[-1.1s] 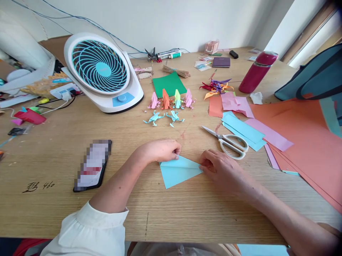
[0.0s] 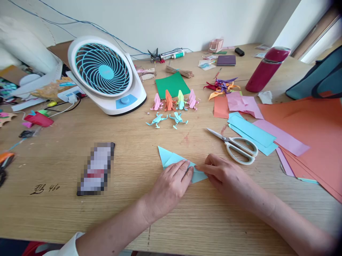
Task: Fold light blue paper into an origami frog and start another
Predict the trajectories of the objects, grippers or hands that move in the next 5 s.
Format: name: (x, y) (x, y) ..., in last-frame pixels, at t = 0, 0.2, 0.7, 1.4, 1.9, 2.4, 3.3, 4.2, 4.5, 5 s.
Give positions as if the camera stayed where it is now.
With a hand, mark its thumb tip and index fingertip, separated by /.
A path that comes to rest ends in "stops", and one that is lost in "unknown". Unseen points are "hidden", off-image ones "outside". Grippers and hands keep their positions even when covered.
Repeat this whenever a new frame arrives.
left hand: (189, 180)/(193, 170) (188, 181)/(194, 169) (188, 181)/(194, 169) (187, 180)/(194, 169) (187, 181)/(194, 169) (186, 181)/(193, 170) (187, 180)/(194, 171) (186, 183)/(194, 175) (185, 182)/(191, 175) (175, 179)/(182, 174)
right hand: (209, 172)/(194, 170) (209, 172)/(195, 171) (207, 171)/(196, 174) (216, 180)/(199, 176) (213, 181)/(199, 174) (230, 184)/(216, 180) (202, 171)/(183, 166) (208, 173)/(183, 167) (203, 172)/(182, 166) (204, 172)/(182, 167)

